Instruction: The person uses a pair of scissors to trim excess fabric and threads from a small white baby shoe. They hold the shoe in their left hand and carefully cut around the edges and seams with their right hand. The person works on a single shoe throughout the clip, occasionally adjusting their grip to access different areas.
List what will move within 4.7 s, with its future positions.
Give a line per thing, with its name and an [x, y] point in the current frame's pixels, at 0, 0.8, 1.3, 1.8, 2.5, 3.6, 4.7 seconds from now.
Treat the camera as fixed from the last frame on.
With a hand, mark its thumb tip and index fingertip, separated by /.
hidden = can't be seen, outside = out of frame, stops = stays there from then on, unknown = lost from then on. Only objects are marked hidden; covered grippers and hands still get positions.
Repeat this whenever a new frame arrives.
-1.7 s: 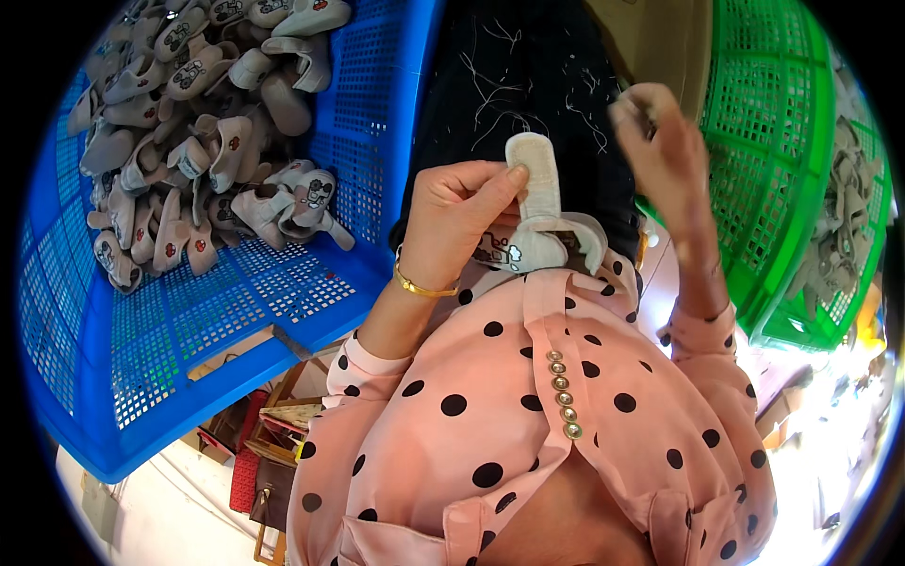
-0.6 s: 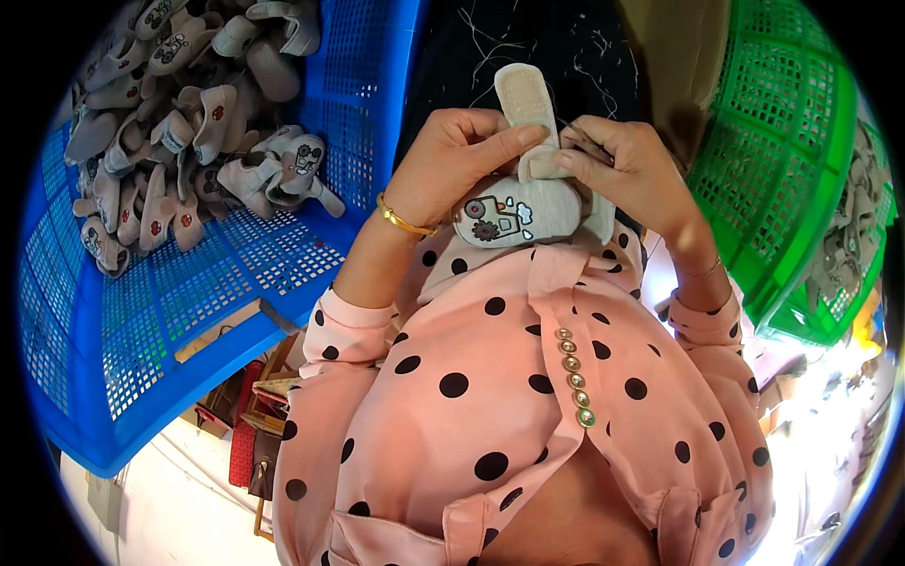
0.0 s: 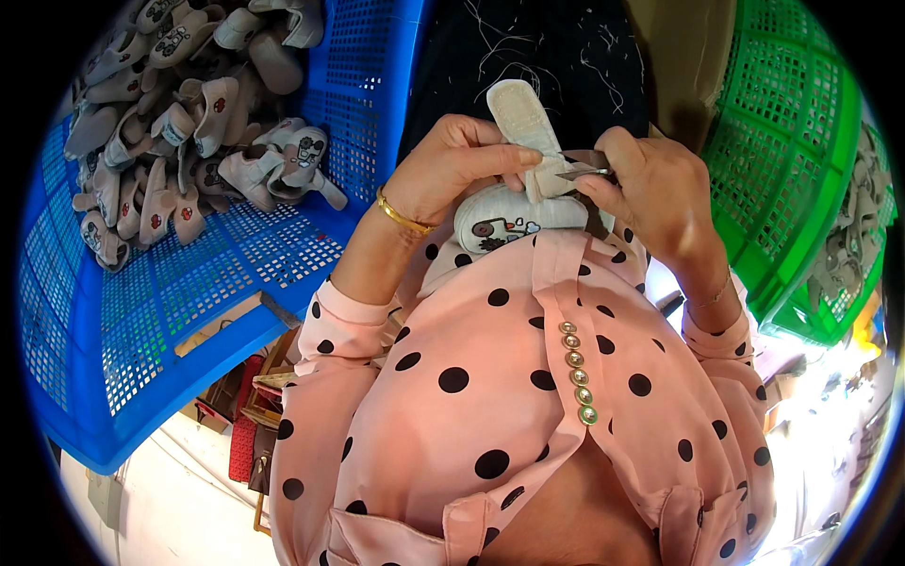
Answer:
white baby shoe with tractor print: [526, 205] [528, 208] [530, 206] [543, 196] [543, 192] [546, 143] [573, 165]
small metal thread scissors: [587, 168] [570, 169] [566, 169] [606, 149] [598, 154] [632, 157] [635, 131]
left hand: [529, 157]/[527, 175] [535, 157]/[533, 172] [539, 155]/[530, 176] [539, 144]/[519, 129] [544, 145]/[540, 133] [463, 91]/[482, 88] [552, 128]/[559, 107]
right hand: [572, 183]/[617, 164] [558, 182]/[608, 171] [563, 176]/[607, 172] [572, 160]/[586, 159] [564, 162]/[573, 165] [598, 161]/[621, 151] [590, 141]/[596, 121]

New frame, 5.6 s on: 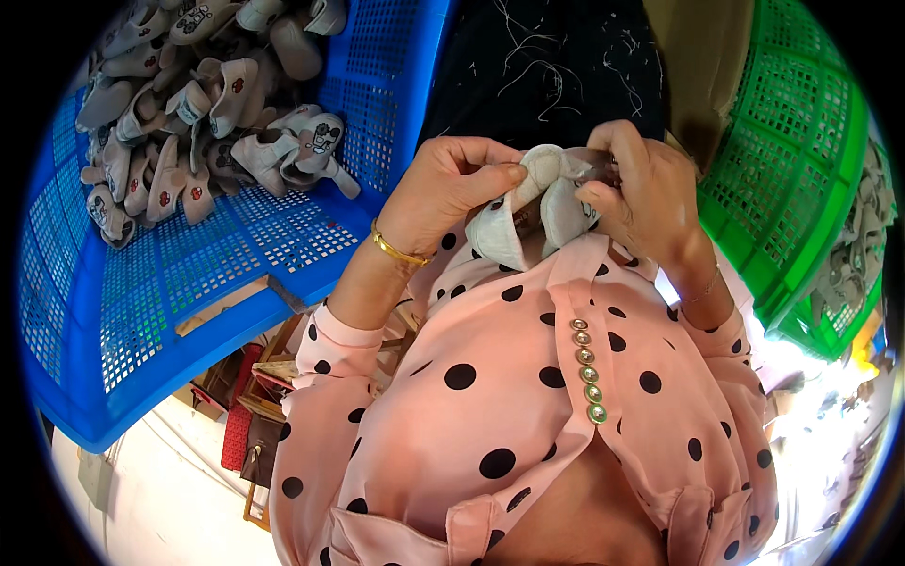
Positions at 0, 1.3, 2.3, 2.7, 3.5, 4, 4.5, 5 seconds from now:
white baby shoe with tractor print: [540, 202] [548, 198] [535, 203] [531, 206] [533, 212] [531, 231] [531, 216] [533, 217]
small metal thread scissors: [597, 166] [606, 143] [598, 150] [594, 161] [571, 174] [562, 168] stops
left hand: [522, 175]/[528, 170] [514, 180]/[523, 169] [515, 170]/[516, 167] [505, 175]/[512, 172] [506, 180]/[514, 177] [525, 198]/[533, 194] [507, 182]/[518, 179] [510, 184]/[523, 185]
right hand: [563, 188]/[601, 161] [580, 155]/[580, 151] [555, 167]/[556, 150] [556, 184]/[598, 148] [545, 192]/[597, 176] [530, 183]/[580, 167] [552, 195]/[599, 178] [552, 189]/[591, 170]

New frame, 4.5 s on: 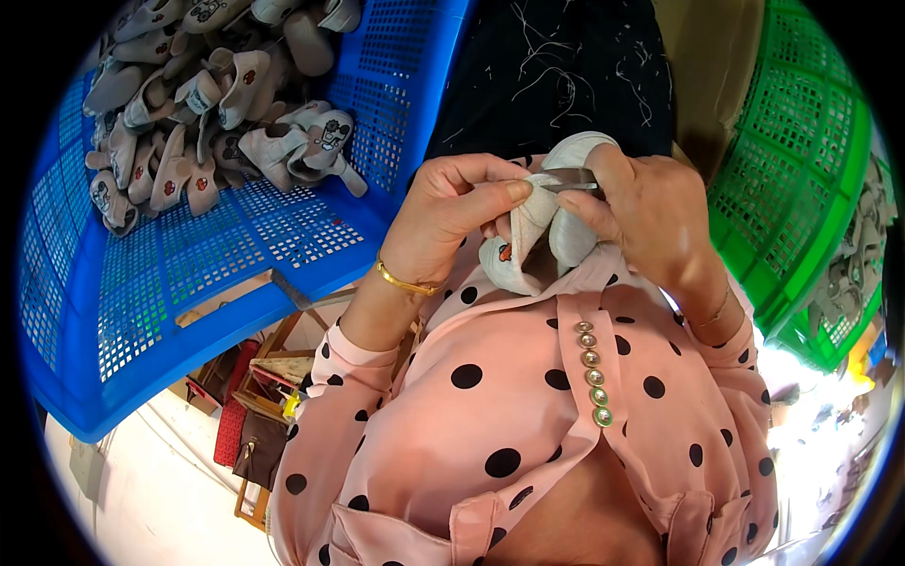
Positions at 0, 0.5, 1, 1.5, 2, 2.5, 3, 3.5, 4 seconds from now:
white baby shoe with tractor print: [544, 219] [546, 220] [558, 212] [553, 228] [557, 157] [568, 143] [564, 135] [574, 109] [627, 127]
small metal thread scissors: [571, 178] [573, 180] [605, 126] [587, 175] [624, 173] [635, 176] [635, 189] [654, 159] [689, 134]
left hand: [522, 185]/[532, 183] [525, 187]/[537, 189] [528, 184]/[539, 184] [545, 173]/[552, 167] [531, 176]/[534, 150] [534, 183]/[530, 177] [516, 144]/[522, 137] [515, 107]/[531, 91] [599, 43]/outside
right hand: [564, 201]/[610, 185] [565, 194]/[602, 177] [589, 168]/[586, 150] [584, 190]/[571, 182] [582, 162]/[579, 160] [588, 189]/[582, 195] [603, 185]/[634, 148] [611, 159]/[636, 96] [660, 126]/[693, 126]

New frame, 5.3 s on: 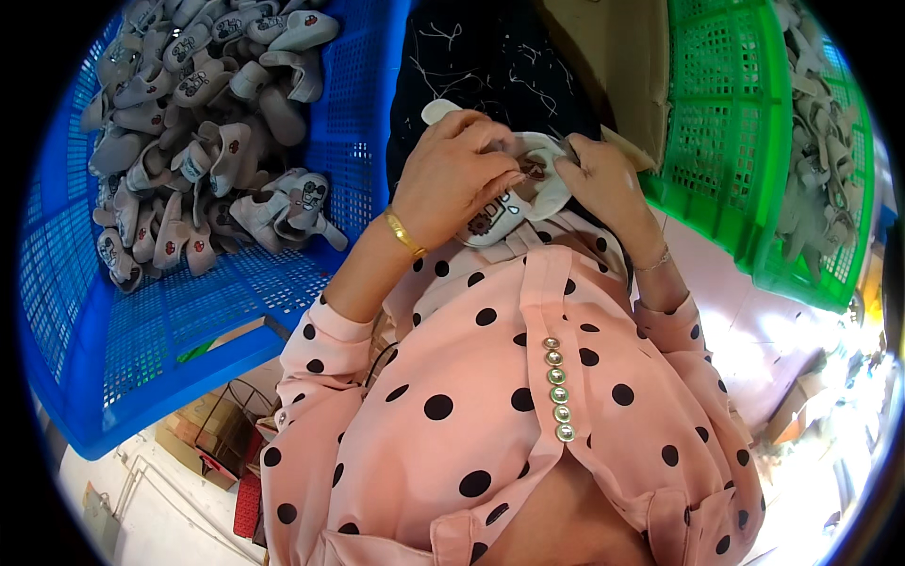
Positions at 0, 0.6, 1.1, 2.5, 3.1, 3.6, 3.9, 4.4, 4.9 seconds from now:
white baby shoe with tractor print: [526, 184] [522, 178] [505, 184] [515, 189] [519, 187] [524, 190] [525, 191] [528, 193] [531, 176]
small metal thread scissors: [570, 151] [558, 139] [568, 141] [613, 205] [568, 141] [562, 139] [559, 140] [557, 142] [601, 124]
left hand: [517, 189]/[518, 166] [519, 151]/[517, 148] [516, 152]/[518, 146] [516, 155]/[519, 149] [518, 148]/[525, 141] [520, 155]/[523, 151] [522, 157]/[525, 153] [523, 159]/[524, 154] [519, 142]/[516, 139]
right hand: [564, 158]/[575, 161] [552, 148]/[564, 151] [553, 148]/[569, 153] [603, 228]/[603, 232] [578, 149]/[611, 140] [606, 139]/[599, 132] [613, 142]/[606, 142] [609, 144]/[603, 146] [579, 152]/[619, 145]

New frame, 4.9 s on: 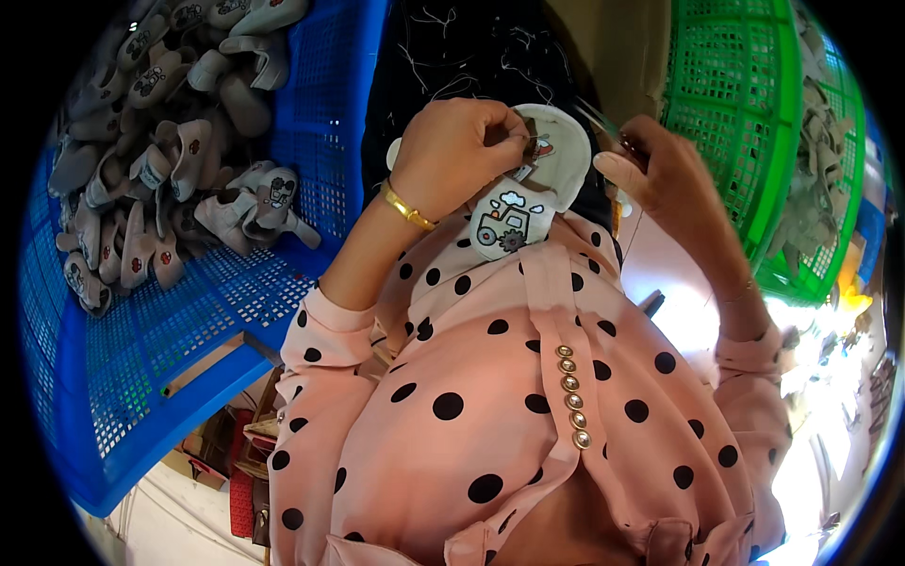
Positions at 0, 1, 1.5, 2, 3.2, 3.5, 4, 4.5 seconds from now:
white baby shoe with tractor print: [530, 181] [533, 151] [531, 141] [521, 154] hidden hidden hidden hidden
small metal thread scissors: [611, 132] [581, 147] [585, 151] [588, 146] [699, 60] [637, 44] [459, 109] [549, 46]
white baby shoe with tractor print: [231, 215] [231, 215] [231, 215] [231, 215] [229, 211] [233, 205] [238, 181] [483, 97]
left hand: [520, 145]/[515, 140] [522, 190]/[527, 165] [520, 190]/[531, 173] [503, 220]/[523, 198] [264, 202]/[250, 190] [274, 191]/[260, 182] [195, 136]/[237, 128] [566, 252]/[564, 222]
right hand: [587, 163]/[625, 153] [566, 149]/[572, 148] [569, 151]/[573, 147] [568, 163]/[565, 160] [671, 52]/[656, 57] [596, 49]/[585, 57] [417, 111]/[399, 100] [527, 66]/[535, 90]

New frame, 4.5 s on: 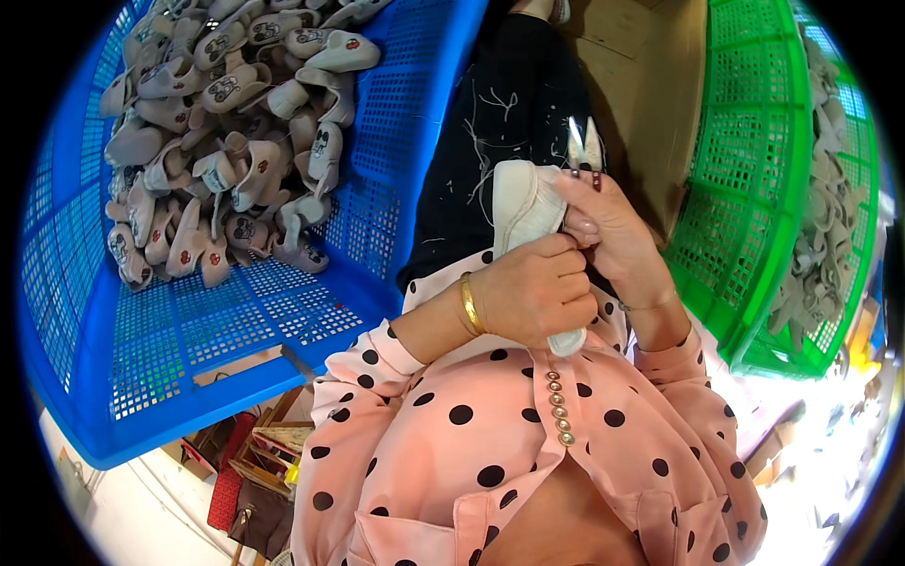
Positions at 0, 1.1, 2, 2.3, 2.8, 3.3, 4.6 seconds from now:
small metal thread scissors: [584, 156] [588, 206] [576, 219] [601, 207] [609, 203] [605, 221] [602, 218]
white baby shoe with tractor print: [529, 212] [561, 256] [574, 242] [580, 242] [576, 237] [566, 244] [562, 247]
left hand: [577, 325]/[577, 301] [549, 220]/[554, 208] [551, 190]/[549, 189] [537, 163]/[552, 150] [545, 229]/[543, 218] [534, 189]/[540, 200] [535, 241]/[539, 225]
right hand: [565, 172]/[569, 192] [566, 219]/[568, 247] [568, 230]/[611, 232] [577, 224]/[590, 191] [585, 224]/[599, 193] [571, 236]/[589, 212] [572, 232]/[592, 209]

